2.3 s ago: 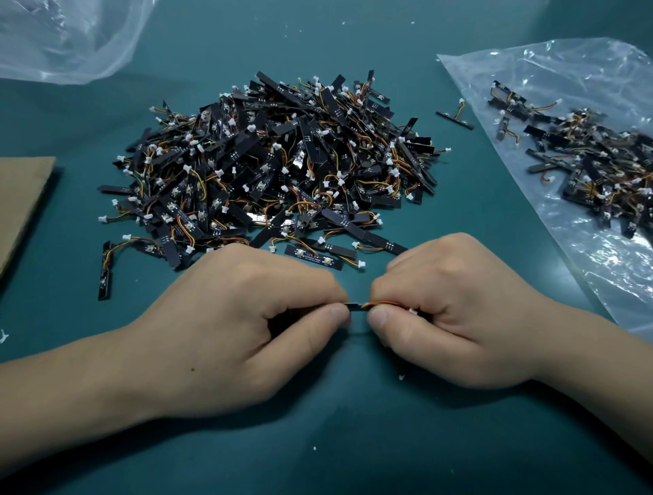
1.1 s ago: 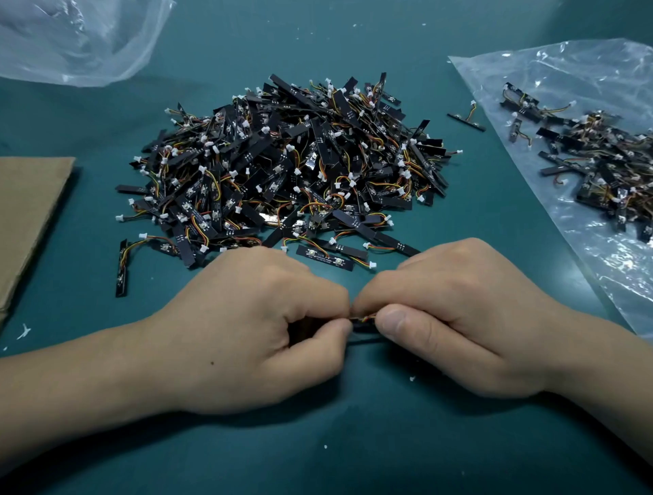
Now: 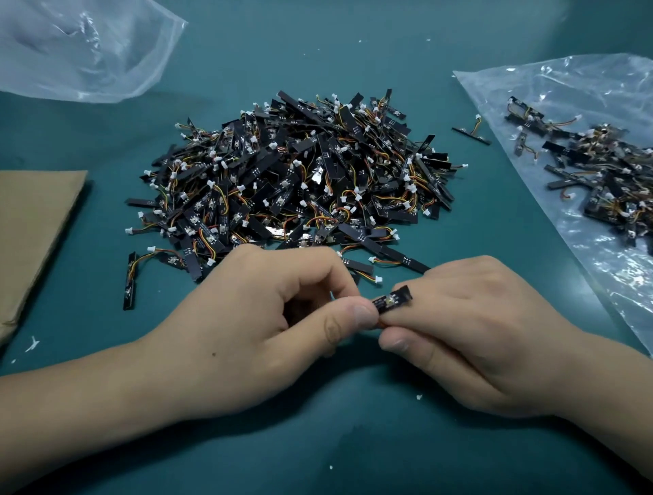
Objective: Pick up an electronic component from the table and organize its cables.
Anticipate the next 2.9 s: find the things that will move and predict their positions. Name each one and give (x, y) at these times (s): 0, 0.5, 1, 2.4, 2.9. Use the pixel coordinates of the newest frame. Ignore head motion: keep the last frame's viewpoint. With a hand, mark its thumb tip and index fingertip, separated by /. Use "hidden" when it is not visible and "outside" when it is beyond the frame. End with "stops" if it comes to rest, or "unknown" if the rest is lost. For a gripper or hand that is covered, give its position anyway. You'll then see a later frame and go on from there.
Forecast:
black circuit strip with wires: (375, 305) (375, 308) (374, 311) (368, 323) (368, 322)

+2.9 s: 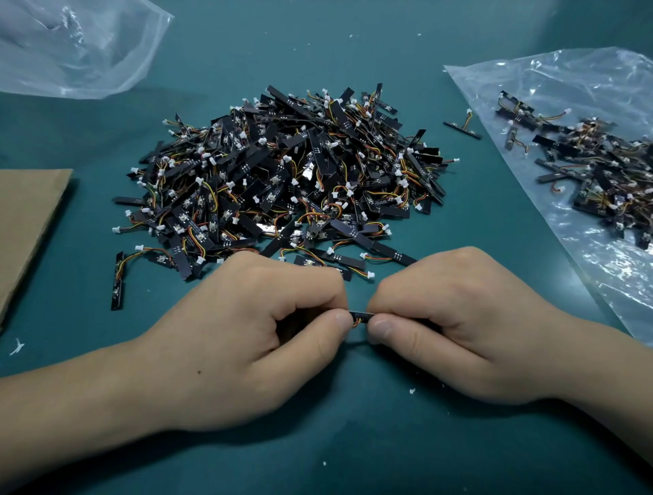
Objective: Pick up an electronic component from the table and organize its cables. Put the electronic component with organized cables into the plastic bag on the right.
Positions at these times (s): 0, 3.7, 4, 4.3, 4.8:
black circuit strip with wires: (395, 255) (371, 348) (365, 305) (365, 311) (364, 320)
left hand: (352, 323)/(340, 328) (380, 318)/(351, 347) (372, 317)/(337, 345) (359, 331)/(341, 353) (352, 335)/(333, 357)
right hand: (366, 313)/(387, 332) (367, 332)/(399, 348) (392, 290)/(405, 331) (383, 292)/(393, 333) (379, 301)/(393, 338)

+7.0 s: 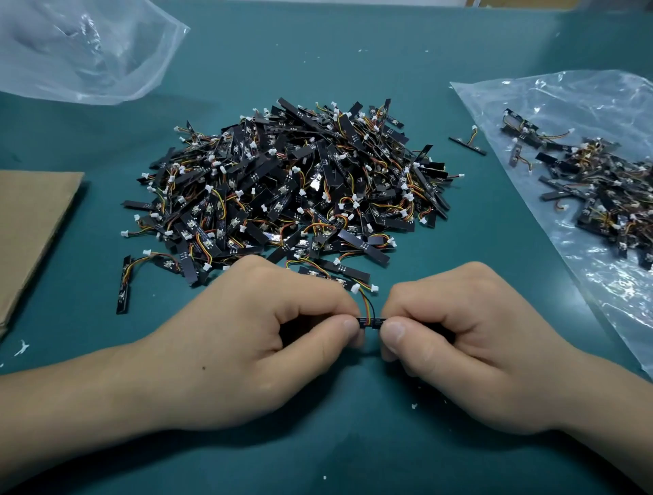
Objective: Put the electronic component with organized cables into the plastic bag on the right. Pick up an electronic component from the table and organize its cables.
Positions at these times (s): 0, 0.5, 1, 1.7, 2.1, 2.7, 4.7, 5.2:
black circuit strip with wires: (326, 277) (326, 277) (326, 277) (326, 277) (326, 277) (326, 277) hidden (358, 283)
left hand: (358, 335)/(349, 351) (360, 330)/(352, 343) (362, 329)/(354, 341) (352, 340)/(343, 350) (361, 337)/(348, 347) (360, 318)/(352, 336) (373, 308)/(360, 299) (355, 281)/(357, 273)
right hand: (384, 313)/(397, 349) (380, 307)/(390, 344) (382, 307)/(392, 345) (383, 307)/(394, 346) (383, 309)/(393, 347) (386, 310)/(397, 349) (348, 307)/(356, 310) (359, 301)/(372, 323)

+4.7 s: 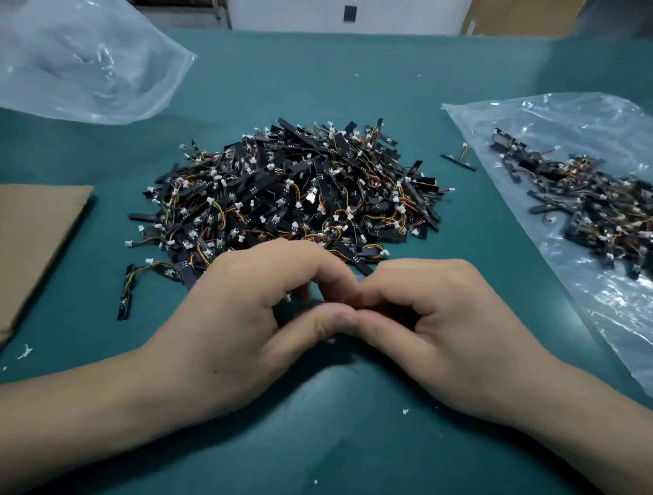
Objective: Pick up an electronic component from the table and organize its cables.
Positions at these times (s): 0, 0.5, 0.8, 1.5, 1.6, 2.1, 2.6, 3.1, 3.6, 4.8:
black circuit strip with wires: hidden (349, 288) (356, 288) (352, 312) (353, 313) (357, 301) (351, 305) stops
left hand: (363, 311)/(352, 304) (346, 286)/(349, 279) (346, 285)/(349, 281) (350, 314)/(352, 304) (353, 315)/(358, 302) (353, 308)/(344, 303) (343, 313)/(339, 318) (339, 298)/(322, 323) (333, 314)/(325, 326) (330, 320)/(323, 321)
right hand: (341, 312)/(349, 316) (350, 305)/(365, 330) (352, 297)/(391, 327) (350, 319)/(392, 343) (353, 317)/(387, 343) (364, 296)/(376, 326) (362, 295)/(363, 321) (361, 295)/(359, 319) (358, 300)/(362, 327) (355, 301)/(360, 328)

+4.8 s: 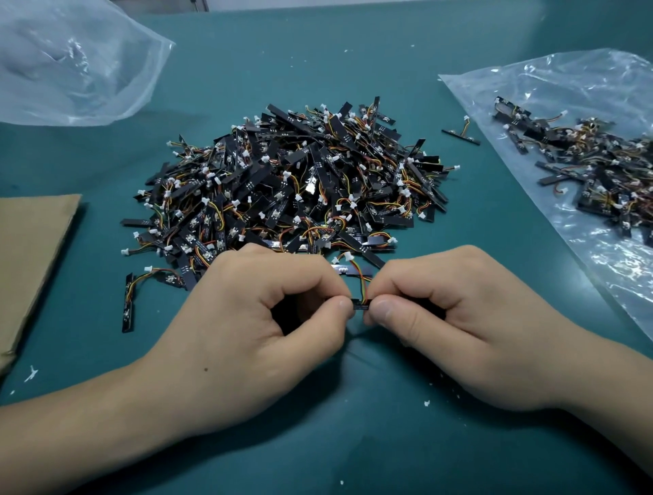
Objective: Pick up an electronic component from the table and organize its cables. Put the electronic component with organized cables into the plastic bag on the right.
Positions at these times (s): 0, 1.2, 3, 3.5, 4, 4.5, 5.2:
black circuit strip with wires: (362, 304) (489, 192) stops
black circuit strip with wires: (347, 269) (347, 269) (353, 276) (376, 300) (377, 305) (377, 324) (370, 330)
left hand: (342, 317)/(334, 318) (349, 327)/(364, 295) unknown
right hand: (367, 297)/(374, 323) (401, 248)/(385, 255) (363, 304)/(385, 310) (379, 294)/(394, 329) (390, 290)/(389, 330) (385, 314)/(390, 348) (381, 316)/(394, 346)

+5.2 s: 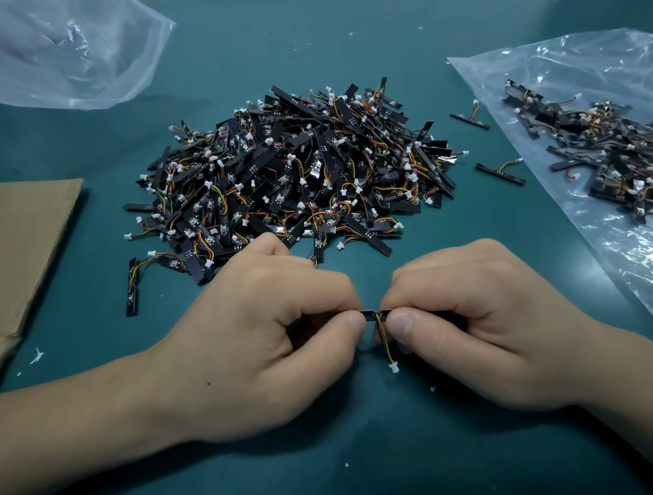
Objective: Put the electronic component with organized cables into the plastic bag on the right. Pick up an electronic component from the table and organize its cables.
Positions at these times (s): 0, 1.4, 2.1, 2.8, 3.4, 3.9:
black circuit strip with wires: (375, 315) (378, 313) (378, 329) (550, 93) stops
left hand: (366, 319)/(349, 327) (372, 305)/(349, 325) (364, 317)/(340, 328) (364, 310)/(367, 309) (337, 316)/(351, 308) (340, 321)/(351, 321)
right hand: (387, 300)/(400, 331) (390, 296)/(404, 331) (397, 309)/(442, 337) (425, 198)/(446, 192) (415, 224)/(441, 192) (427, 212)/(466, 199)

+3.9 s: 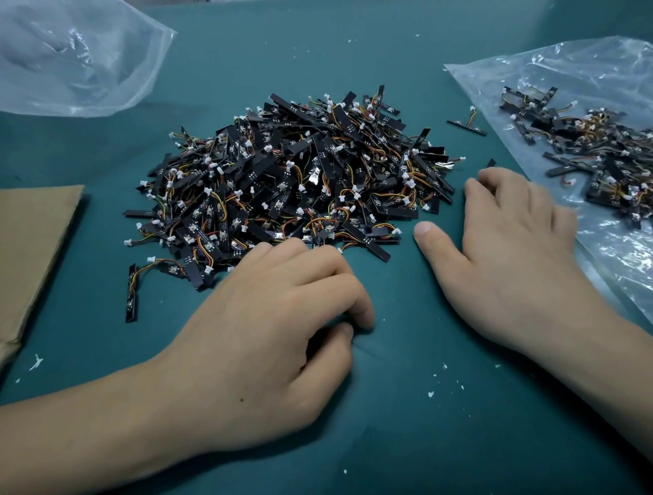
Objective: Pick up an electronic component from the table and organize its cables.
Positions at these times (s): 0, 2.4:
left hand: (338, 326)/(349, 326) (354, 288)/(364, 267)
right hand: (424, 218)/(463, 205) (426, 211)/(414, 261)

